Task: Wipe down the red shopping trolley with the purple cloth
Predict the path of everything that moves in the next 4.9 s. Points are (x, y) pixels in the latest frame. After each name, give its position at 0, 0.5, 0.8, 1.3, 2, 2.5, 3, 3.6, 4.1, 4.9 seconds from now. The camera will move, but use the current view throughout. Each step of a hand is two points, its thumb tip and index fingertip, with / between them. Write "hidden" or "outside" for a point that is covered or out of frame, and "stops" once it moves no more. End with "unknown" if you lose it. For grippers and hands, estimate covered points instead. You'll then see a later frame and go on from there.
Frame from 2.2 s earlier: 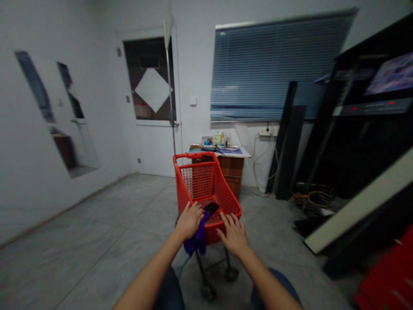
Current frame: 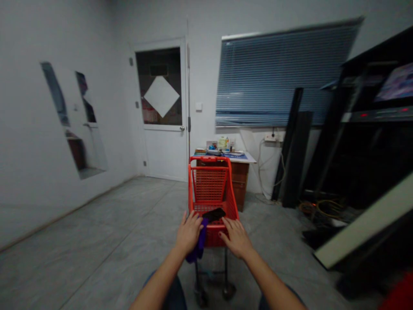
purple cloth: (199, 242) (196, 243) (200, 249) (196, 242) (208, 245) (209, 239) (208, 238) (208, 238) (197, 239) (189, 239)
left hand: (204, 225)/(207, 219) (199, 225)/(201, 221) (204, 227)/(206, 224) (198, 224)/(201, 219) (208, 225)/(210, 222) (207, 227)/(210, 220) (207, 226)/(210, 220) (208, 226)/(210, 220) (196, 226)/(200, 218) (191, 220)/(195, 216)
right hand: (219, 231)/(222, 218) (211, 236)/(216, 222) (214, 239)/(218, 223) (212, 238)/(215, 223) (216, 235)/(219, 223) (219, 233)/(220, 223) (220, 234)/(223, 224) (221, 232)/(221, 222) (218, 233)/(220, 223) (212, 223)/(213, 214)

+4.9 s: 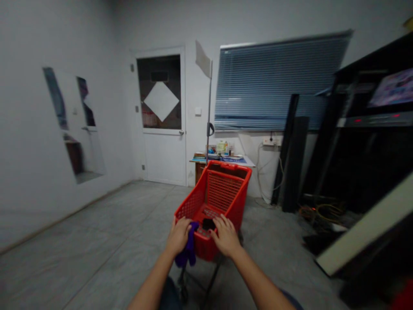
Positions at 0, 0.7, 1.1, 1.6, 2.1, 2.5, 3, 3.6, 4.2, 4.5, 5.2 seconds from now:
red shopping trolley: (216, 211) (221, 212) (225, 213) (229, 212) (230, 211) (230, 211) (233, 212) (234, 213) stops
purple cloth: (188, 247) (190, 248) (188, 253) (204, 253) (204, 245) (195, 244) (193, 247) (194, 247) (196, 247) (206, 244) (203, 244)
left hand: (189, 226)/(194, 222) (193, 227)/(197, 226) (191, 229)/(195, 226) (203, 232)/(205, 226) (204, 224)/(205, 220) (195, 225)/(196, 222) (195, 225)/(197, 223) (197, 223)/(198, 224) (196, 223)/(197, 224) (209, 223)/(210, 220) (205, 224)/(207, 220)
right hand: (211, 230)/(212, 220) (208, 234)/(213, 220) (210, 233)/(211, 222) (215, 228)/(217, 217) (212, 224)/(216, 213) (217, 221)/(221, 212) (217, 223)/(221, 212) (218, 223)/(222, 212) (218, 223)/(222, 212) (220, 223)/(222, 212) (232, 217)/(235, 208)

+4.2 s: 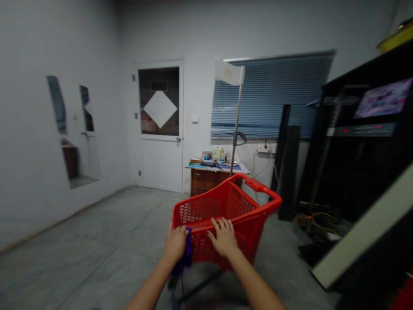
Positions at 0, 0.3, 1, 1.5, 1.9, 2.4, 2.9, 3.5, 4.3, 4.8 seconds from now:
red shopping trolley: (226, 221) (225, 220) (225, 222) (227, 225) (225, 226) (222, 229) (214, 225) (209, 225) stops
purple cloth: (185, 254) (195, 252) (192, 251) (211, 245) (208, 243) (191, 245) (197, 241) (196, 241) (202, 231) (201, 234)
left hand: (187, 229)/(188, 230) (199, 229)/(201, 227) (195, 231)/(198, 226) (211, 229)/(213, 224) (207, 225)/(209, 222) (193, 225)/(194, 225) (199, 223)/(202, 219) (197, 224)/(200, 218) (204, 223)/(205, 213) (202, 223)/(205, 213)
right hand: (208, 229)/(213, 218) (210, 229)/(213, 218) (222, 223)/(226, 215) (222, 227)/(226, 218) (216, 228)/(221, 218) (222, 230)/(229, 217) (217, 227)/(222, 213) (222, 222)/(228, 210) (219, 222)/(223, 210) (228, 220)/(233, 208)

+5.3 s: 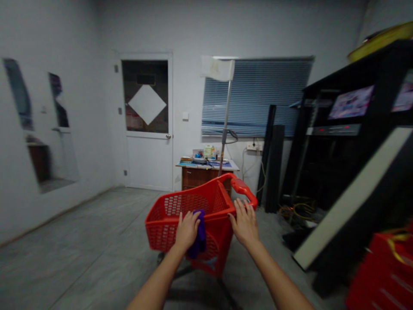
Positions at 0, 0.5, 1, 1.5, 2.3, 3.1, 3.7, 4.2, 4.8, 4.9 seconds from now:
red shopping trolley: (200, 222) (197, 221) (195, 220) (194, 219) (190, 215) stops
purple cloth: (199, 235) (207, 231) (209, 229) (219, 229) (202, 224) (203, 222) (203, 223) (204, 226) (206, 223) (198, 224)
left hand: (199, 219)/(202, 212) (206, 220)/(208, 209) (206, 218)/(208, 207) (218, 218)/(220, 205) (200, 213)/(204, 203) (202, 209)/(205, 201) (202, 212)/(205, 203) (202, 212)/(207, 204) (204, 212)/(208, 203) (196, 209)/(201, 202)
right hand: (227, 214)/(233, 201) (225, 215)/(231, 202) (226, 213)/(231, 200) (229, 213)/(235, 201) (224, 210)/(228, 198) (211, 211)/(216, 198) (212, 213)/(218, 198) (211, 216)/(215, 200) (225, 201)/(222, 191) (223, 202)/(222, 191)

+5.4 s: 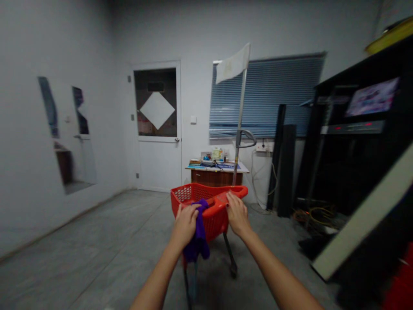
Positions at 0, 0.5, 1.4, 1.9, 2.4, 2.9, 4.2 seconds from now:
red shopping trolley: (205, 214) (212, 215) stops
purple cloth: (197, 232) (201, 217) (203, 211) (202, 209) (201, 212) (204, 211) (208, 208)
left hand: (196, 211)/(202, 206) (204, 212)/(206, 203) (208, 207)/(209, 199) (209, 209)/(210, 199) (205, 212)/(207, 200) (210, 205)/(212, 197) (214, 206)/(216, 197)
right hand: (226, 205)/(224, 195) (223, 207)/(225, 196) (217, 209)/(220, 198) (226, 209)/(229, 197) (233, 208)/(236, 198) (232, 208)/(234, 199) (228, 212)/(234, 198)

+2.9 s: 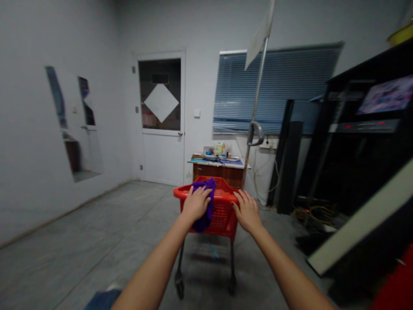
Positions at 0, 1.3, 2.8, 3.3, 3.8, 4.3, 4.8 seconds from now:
purple cloth: (205, 202) (209, 200) (195, 205) (195, 214) (193, 206) (177, 204) (175, 202)
left hand: (211, 198)/(213, 190) (214, 199)/(216, 190) (196, 197)/(201, 190) (196, 204)/(200, 196) (193, 208)/(199, 197) (179, 205)/(183, 194) (187, 219)/(186, 206)

